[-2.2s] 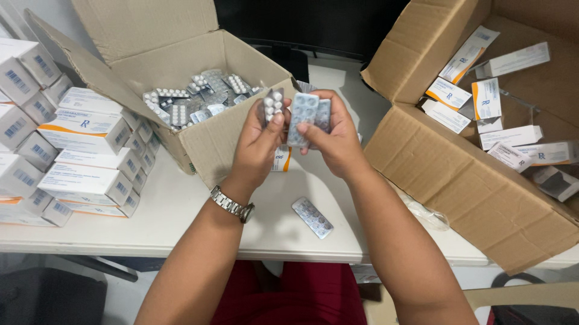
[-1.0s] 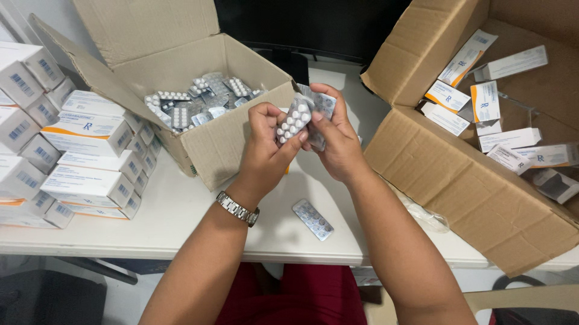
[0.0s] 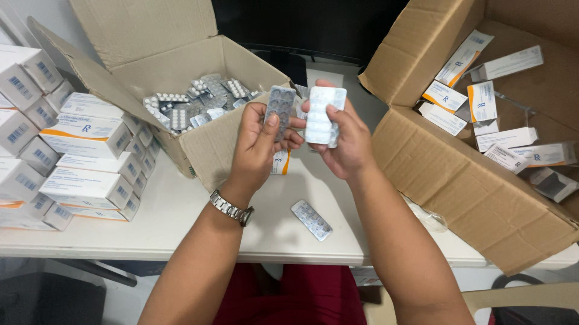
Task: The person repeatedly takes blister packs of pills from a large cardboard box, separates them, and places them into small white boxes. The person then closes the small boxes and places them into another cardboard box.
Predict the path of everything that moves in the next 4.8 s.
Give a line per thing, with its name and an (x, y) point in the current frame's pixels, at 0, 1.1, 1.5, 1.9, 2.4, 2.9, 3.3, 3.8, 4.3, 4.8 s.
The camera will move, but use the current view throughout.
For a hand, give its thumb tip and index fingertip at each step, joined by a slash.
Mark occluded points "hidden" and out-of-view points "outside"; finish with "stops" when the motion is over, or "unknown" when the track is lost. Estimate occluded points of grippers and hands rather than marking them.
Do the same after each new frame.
stack of blister packs: (324, 116) (328, 112) (312, 112) (315, 133) (321, 150) (326, 127) (310, 124) (308, 125) (297, 126) (291, 129)
left hand: (272, 116)/(277, 115) (285, 123)/(285, 123) (292, 128)/(285, 118) (297, 141)/(300, 128) (304, 153)/(315, 145) (291, 132)/(291, 116) (297, 135)/(292, 118) (296, 134)/(301, 111) (295, 141)/(307, 121) (290, 131)/(303, 117)
right hand: (332, 108)/(320, 84) (318, 111)/(329, 87) (318, 110)/(323, 92) (322, 117)/(303, 111) (316, 130)/(297, 132) (324, 112)/(309, 101) (316, 115)/(306, 96) (311, 117)/(309, 100) (300, 121)/(300, 106) (326, 105)/(317, 93)

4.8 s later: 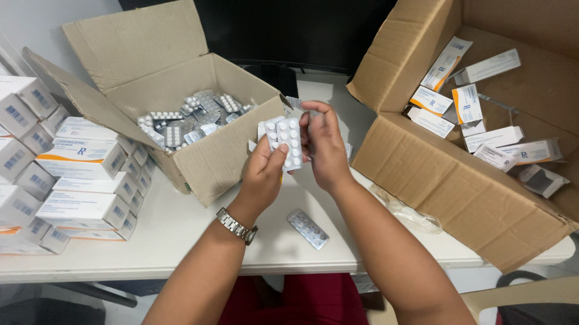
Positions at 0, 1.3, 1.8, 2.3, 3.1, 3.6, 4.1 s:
stack of blister packs: (284, 142) (329, 121) (336, 118) (330, 119) (298, 137) (299, 135) (296, 142)
silver blister pack: (308, 229) (308, 229) (313, 229) (319, 183) (289, 137) hidden hidden
left hand: (283, 144)/(294, 130) (311, 178)/(311, 154) (303, 244)/(312, 217) (320, 198)/(313, 173) (299, 152)/(281, 136) (297, 152)/(286, 137) (300, 160)/(285, 142)
right hand: (316, 118)/(307, 106) (347, 102)/(329, 86) (356, 98)/(336, 87) (349, 102)/(332, 89) (308, 130)/(301, 111) (302, 137)/(298, 108) (311, 133)/(300, 116)

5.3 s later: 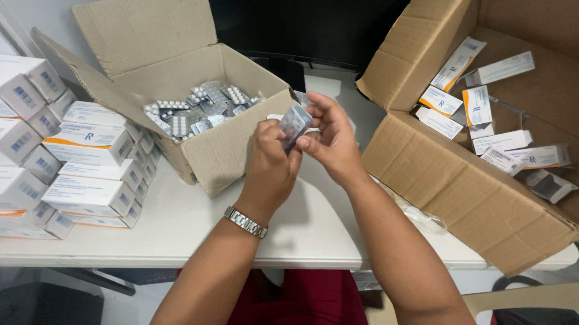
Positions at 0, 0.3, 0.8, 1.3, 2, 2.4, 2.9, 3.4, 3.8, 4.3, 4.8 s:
stack of blister packs: (294, 125) (302, 125) (293, 153) (289, 139) (288, 169) (250, 140) (212, 111) (301, 193) (301, 189) (246, 134) (252, 136)
silver blister pack: hidden hidden hidden hidden (218, 105) (213, 80) (225, 109) hidden hidden hidden hidden
silver blister pack: hidden hidden hidden hidden hidden hidden hidden hidden (242, 113) (258, 103) hidden
left hand: (300, 147)/(284, 133) (303, 152)/(286, 132) (307, 169)/(303, 124) (306, 137)/(315, 123) (297, 175)/(311, 172) (254, 131)/(271, 125) (222, 110)/(219, 98) (300, 197)/(296, 196) (294, 197)/(300, 176) (243, 125)/(267, 127) (263, 129)/(270, 123)
right hand: (299, 139)/(307, 99) (301, 134)/(306, 112) (300, 164)/(293, 138) (326, 82)/(328, 64) (228, 116)/(212, 106) (225, 89)/(224, 75) (247, 114)/(249, 110) (247, 81)/(236, 74) (250, 117)/(243, 111) (258, 77)/(251, 74) (253, 105)/(248, 96)

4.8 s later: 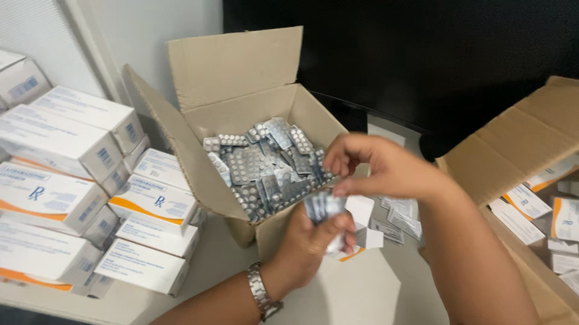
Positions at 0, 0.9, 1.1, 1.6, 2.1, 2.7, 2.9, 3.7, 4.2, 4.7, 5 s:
stack of blister packs: (326, 215) (321, 212) (310, 205) (338, 249) (386, 306) (334, 235) (308, 216) (291, 212) (316, 205) (307, 195) (290, 195)
silver blister pack: hidden (316, 130) (334, 147) hidden hidden hidden hidden hidden hidden hidden hidden
pair of silver blister packs: hidden hidden hidden hidden (272, 180) (311, 145) (334, 142) (336, 189) (345, 217) (350, 190) (320, 183)
left hand: (345, 218)/(344, 200) (349, 231)/(334, 185) (343, 227)/(314, 180) (358, 258)/(351, 228) (382, 313)/(391, 295) (357, 252)/(349, 210) (335, 227)/(312, 186) (319, 217)/(288, 185) (335, 218)/(324, 182) (325, 209)/(307, 169) (318, 210)/(284, 164)
right hand: (337, 184)/(330, 170) (330, 131)/(327, 115) (362, 150)/(368, 146) (360, 235)/(354, 233) (272, 195)/(259, 174) (320, 132)/(326, 131) (357, 122)/(356, 131) (364, 169)/(355, 172) (354, 200)/(349, 193) (368, 171)/(363, 163) (341, 189)/(341, 177)

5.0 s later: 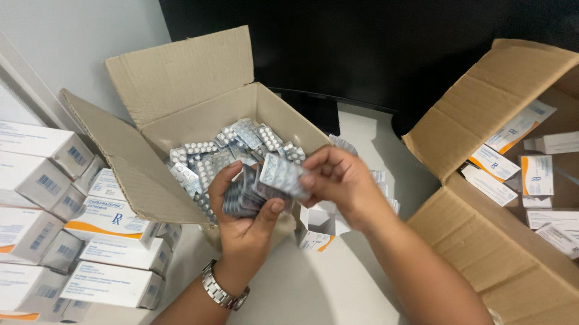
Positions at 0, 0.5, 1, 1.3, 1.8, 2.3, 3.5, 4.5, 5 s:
stack of blister packs: (251, 192) (264, 195) (284, 202) (286, 202) (287, 205) (284, 205) (299, 214) (295, 207) (306, 199)
left hand: (280, 202)/(241, 164) (292, 205)/(255, 167) (306, 219)/(273, 170) (310, 221)/(277, 170) (308, 220)/(280, 172) (309, 218)/(280, 169) (313, 226)/(265, 166) (307, 219)/(263, 168) (318, 234)/(265, 177)
right hand: (304, 179)/(305, 168) (292, 197)/(289, 180) (306, 211)/(298, 164) (308, 209)/(300, 169) (312, 212)/(298, 189) (310, 207)/(291, 194) (285, 238)/(278, 212) (290, 230)/(277, 186) (299, 213)/(295, 185)

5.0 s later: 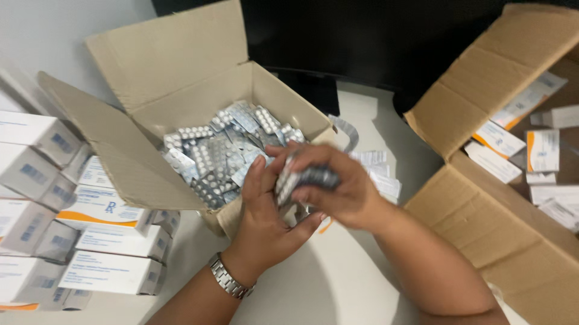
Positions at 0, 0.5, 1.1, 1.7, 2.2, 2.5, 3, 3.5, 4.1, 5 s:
stack of blister packs: (306, 181) (357, 174) (375, 196) (351, 195) (349, 209) (349, 208) (330, 207) (322, 205) (319, 213) (326, 218)
small white and orange medicine box: (317, 219) (322, 207) (326, 210) (326, 215) (325, 209) (325, 209) (315, 208) (321, 203) (326, 210) (335, 214)
left hand: (319, 216)/(262, 160) (337, 230)/(298, 162) (324, 227)/(314, 188) (336, 240)/(314, 174) (338, 243)/(316, 172) (338, 241)/(321, 175) (332, 221)/(311, 169) (330, 227)/(311, 168) (325, 227)/(315, 189) (328, 231)/(321, 192)
right hand: (299, 196)/(294, 167) (362, 170)/(365, 144) (387, 205)/(393, 177) (354, 206)/(368, 181) (339, 224)/(360, 200) (332, 218)/(351, 199) (316, 225)/(318, 198) (337, 202)/(335, 194) (372, 202)/(369, 183) (355, 207)/(356, 189)

